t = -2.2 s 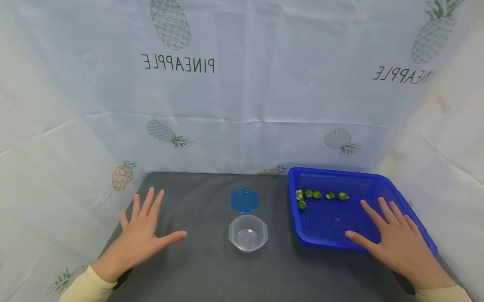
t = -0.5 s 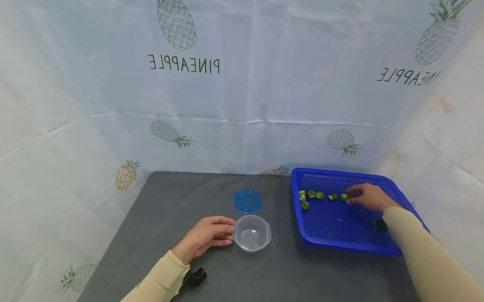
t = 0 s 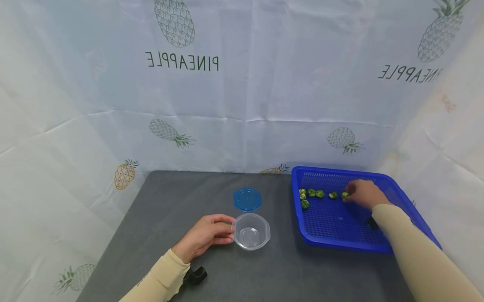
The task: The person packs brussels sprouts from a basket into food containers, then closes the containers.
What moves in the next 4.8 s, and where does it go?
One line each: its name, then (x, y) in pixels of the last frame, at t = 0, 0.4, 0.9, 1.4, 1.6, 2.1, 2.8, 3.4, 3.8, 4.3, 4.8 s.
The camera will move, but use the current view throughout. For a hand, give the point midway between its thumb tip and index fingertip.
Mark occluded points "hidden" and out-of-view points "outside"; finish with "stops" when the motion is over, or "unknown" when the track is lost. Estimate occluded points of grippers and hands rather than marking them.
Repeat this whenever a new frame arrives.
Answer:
light green brussels sprout: (345, 195) (346, 197) (341, 195) (304, 193) (281, 195) (253, 213) (246, 223) (246, 225) (243, 226) (241, 231) (241, 234)
right hand: (348, 199) (350, 200) (342, 197) (304, 195) (281, 198) (252, 217) (244, 226) (244, 228) (241, 230) (238, 235) (238, 237)

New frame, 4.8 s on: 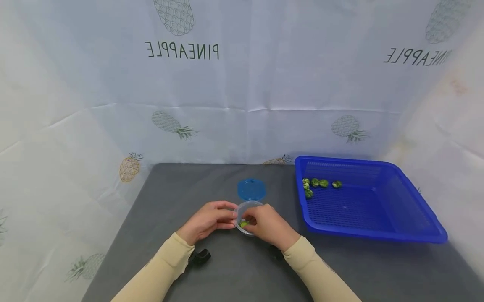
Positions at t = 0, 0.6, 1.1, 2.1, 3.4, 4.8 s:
dark green brussels sprout: (309, 193) (309, 193) (309, 193) (309, 193) (268, 197) (248, 219)
right hand: (242, 227) (273, 205) (315, 190) (308, 196) (267, 200) (245, 217)

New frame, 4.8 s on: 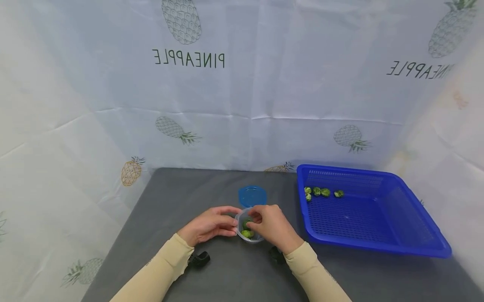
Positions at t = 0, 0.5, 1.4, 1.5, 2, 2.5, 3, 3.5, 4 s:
pale-stemmed brussels sprout: (309, 197) (309, 197) (309, 197) (309, 197) (309, 196) (309, 195) (310, 195) (318, 194) (292, 197)
right hand: (246, 224) (262, 206) (315, 195) (315, 196) (311, 198) (308, 197) (311, 199) (320, 196) (295, 200)

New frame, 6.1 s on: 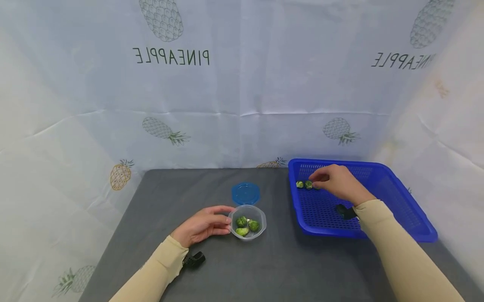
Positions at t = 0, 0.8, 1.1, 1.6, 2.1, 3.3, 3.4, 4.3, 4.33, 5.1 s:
small brussels sprout: (330, 187) (330, 187) (330, 187) (330, 187) (329, 189) (251, 220) (249, 223) (250, 233) stops
right hand: (312, 185) (340, 186) (337, 187) (335, 186) (332, 190) (250, 222) (249, 225) (251, 226) (252, 225) (317, 182)

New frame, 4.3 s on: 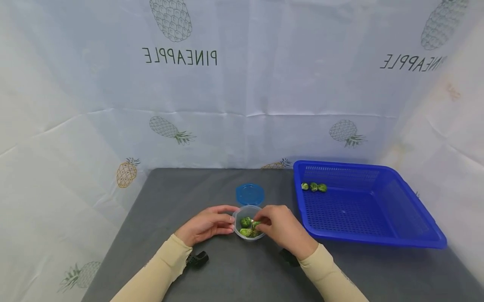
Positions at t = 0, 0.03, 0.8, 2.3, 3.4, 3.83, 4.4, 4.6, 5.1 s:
green brussels sprout: (322, 188) (322, 188) (322, 188) (322, 188) (325, 184) (299, 190) (254, 214) (246, 220) (243, 223)
right hand: (255, 227) (257, 225) (322, 184) (327, 189) (328, 185) (302, 192) (255, 216) (246, 222) (242, 226)

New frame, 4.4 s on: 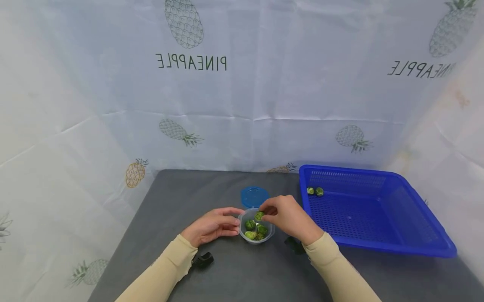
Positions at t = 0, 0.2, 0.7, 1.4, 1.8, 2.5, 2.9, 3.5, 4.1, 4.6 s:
green brussels sprout: (259, 216) (251, 222) (248, 225) stops
right hand: (261, 218) (252, 224) (247, 228) (253, 219) (287, 194) (326, 188) (325, 192) (322, 193) (325, 194) (326, 191)

